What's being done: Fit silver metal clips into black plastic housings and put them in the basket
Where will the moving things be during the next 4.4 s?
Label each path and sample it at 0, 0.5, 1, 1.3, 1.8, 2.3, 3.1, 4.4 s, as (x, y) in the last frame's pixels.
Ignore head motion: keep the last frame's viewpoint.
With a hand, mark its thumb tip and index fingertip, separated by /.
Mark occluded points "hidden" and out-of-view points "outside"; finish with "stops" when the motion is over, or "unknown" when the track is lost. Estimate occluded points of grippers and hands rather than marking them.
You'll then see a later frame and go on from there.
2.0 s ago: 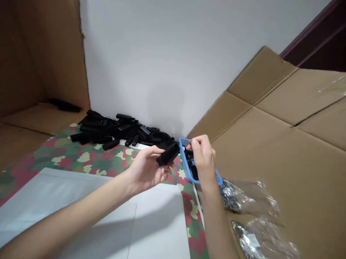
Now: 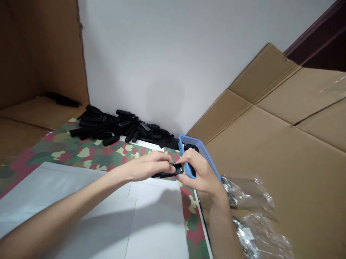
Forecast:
black plastic housing: (170, 171) (170, 178) (170, 178) (169, 171) (171, 173) (172, 178) (185, 201) (166, 222)
left hand: (175, 168)/(170, 174) (181, 178)/(172, 184) (185, 176)/(172, 182) (184, 171)/(172, 178) (185, 174)/(175, 179) (182, 178)/(178, 181) (192, 213)/(186, 205) (144, 213)/(147, 218)
right hand: (178, 171)/(179, 168) (175, 182)/(177, 179) (175, 181)/(177, 178) (186, 174)/(178, 173) (184, 179)/(182, 177) (183, 183)/(188, 181) (194, 208)/(197, 201) (171, 227)/(171, 222)

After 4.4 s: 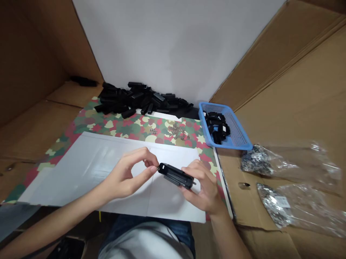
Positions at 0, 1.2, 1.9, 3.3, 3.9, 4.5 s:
black plastic housing: (176, 176) (176, 189) (175, 194) (178, 198) (177, 200) (176, 202)
left hand: (155, 166)/(157, 171) (161, 188)/(166, 180) (162, 194)/(173, 189) (171, 201)/(170, 195) (164, 200)/(170, 202) (163, 203)/(170, 200)
right hand: (183, 181)/(180, 175) (185, 187)/(175, 180) (168, 195)/(171, 189) (182, 197)/(171, 195) (175, 197)/(169, 195) (175, 200)/(170, 196)

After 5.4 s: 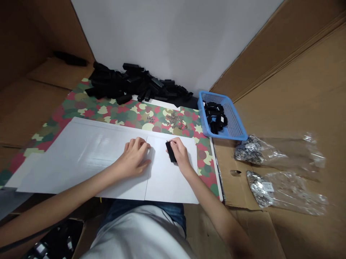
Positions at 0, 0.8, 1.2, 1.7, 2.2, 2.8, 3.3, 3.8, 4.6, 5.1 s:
black plastic housing: (171, 151) (172, 152) (173, 155) (166, 161) (166, 160) (170, 162) (168, 174) (223, 129) hidden hidden
small white sticker: hidden hidden (157, 157) (163, 160) (164, 161) (169, 162) (167, 178) hidden hidden hidden
left hand: (147, 158)/(150, 149) (148, 145)/(145, 148) (160, 156)/(156, 157) (162, 160)/(157, 160) (164, 160)/(158, 159) (165, 162)/(157, 145) (172, 169)/(169, 157) (146, 149)/(149, 145) (138, 163)/(137, 148) (127, 125)/(125, 118)
right hand: (171, 141)/(170, 144) (176, 140)/(170, 144) (182, 139)/(168, 147) (176, 146)/(162, 152) (176, 147)/(163, 153) (178, 145)/(166, 154) (172, 152)/(160, 167) (227, 115)/(226, 120) (182, 124)/(184, 125) (177, 128)/(180, 123)

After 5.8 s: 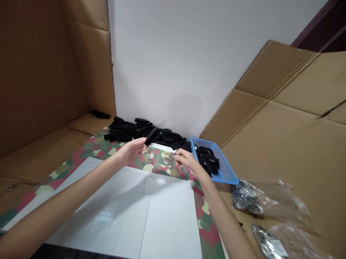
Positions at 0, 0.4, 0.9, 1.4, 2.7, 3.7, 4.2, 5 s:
black plastic housing: (152, 136) (173, 129) (177, 134) (189, 141) (173, 153) (174, 152) (170, 153) (170, 146)
small silver metal clip: (175, 155) (188, 145) (186, 151) (208, 141) (188, 149) hidden hidden hidden
left hand: (146, 138)/(148, 146) (169, 130)/(177, 135) (176, 136)/(166, 148) (177, 147)/(178, 143) (178, 151)/(183, 145) (188, 161)/(177, 150) (176, 153)/(170, 160) (180, 146)/(173, 151)
right hand: (176, 157)/(177, 160) (187, 147)/(192, 152) (187, 149)/(190, 155) (210, 140)/(210, 144) (188, 151)/(193, 157) (184, 155)/(186, 152) (180, 156)/(180, 156) (176, 151)/(179, 148)

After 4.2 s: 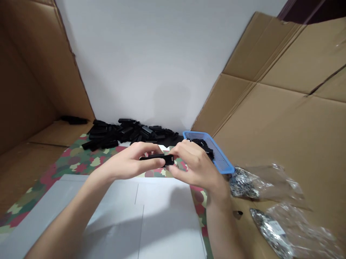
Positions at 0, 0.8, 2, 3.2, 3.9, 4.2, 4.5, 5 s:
black plastic housing: (158, 160) (157, 151) (157, 152) (167, 188) (193, 141) (189, 144) (190, 143) (186, 145)
left hand: (165, 159)/(160, 168) (169, 150)/(162, 157) (167, 150)/(160, 156) (175, 179)/(171, 185) (151, 158)/(150, 158) (149, 166)/(145, 165) (149, 160)/(149, 163) (160, 145)/(158, 149)
right hand: (171, 161)/(170, 162) (166, 156)/(169, 152) (172, 154)/(174, 156) (184, 178)/(173, 177) (203, 141)/(202, 135) (197, 144)/(196, 136) (198, 144)/(199, 136) (195, 148)/(196, 142)

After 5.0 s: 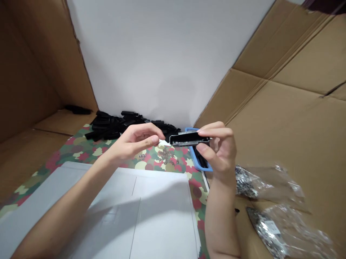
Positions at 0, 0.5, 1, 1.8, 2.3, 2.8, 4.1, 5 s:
black plastic housing: (190, 139) (185, 146) (183, 150) (180, 154) (174, 154) (174, 165) (170, 158) (172, 159)
small silver metal clip: (162, 140) (159, 141) (163, 144) (161, 151) hidden hidden hidden hidden
left hand: (163, 138)/(161, 142) (159, 138)/(155, 140) (164, 144)/(160, 144) (165, 149)/(164, 148) (162, 155)/(165, 144) (165, 165)/(174, 160) (166, 165)/(162, 161) (163, 165)/(166, 160)
right hand: (199, 143)/(201, 137) (188, 152)/(188, 147) (189, 157)/(183, 155) (191, 160)/(194, 156) (191, 150)/(185, 139) (167, 165)/(172, 162) (164, 162)/(163, 153) (166, 160)/(165, 158)

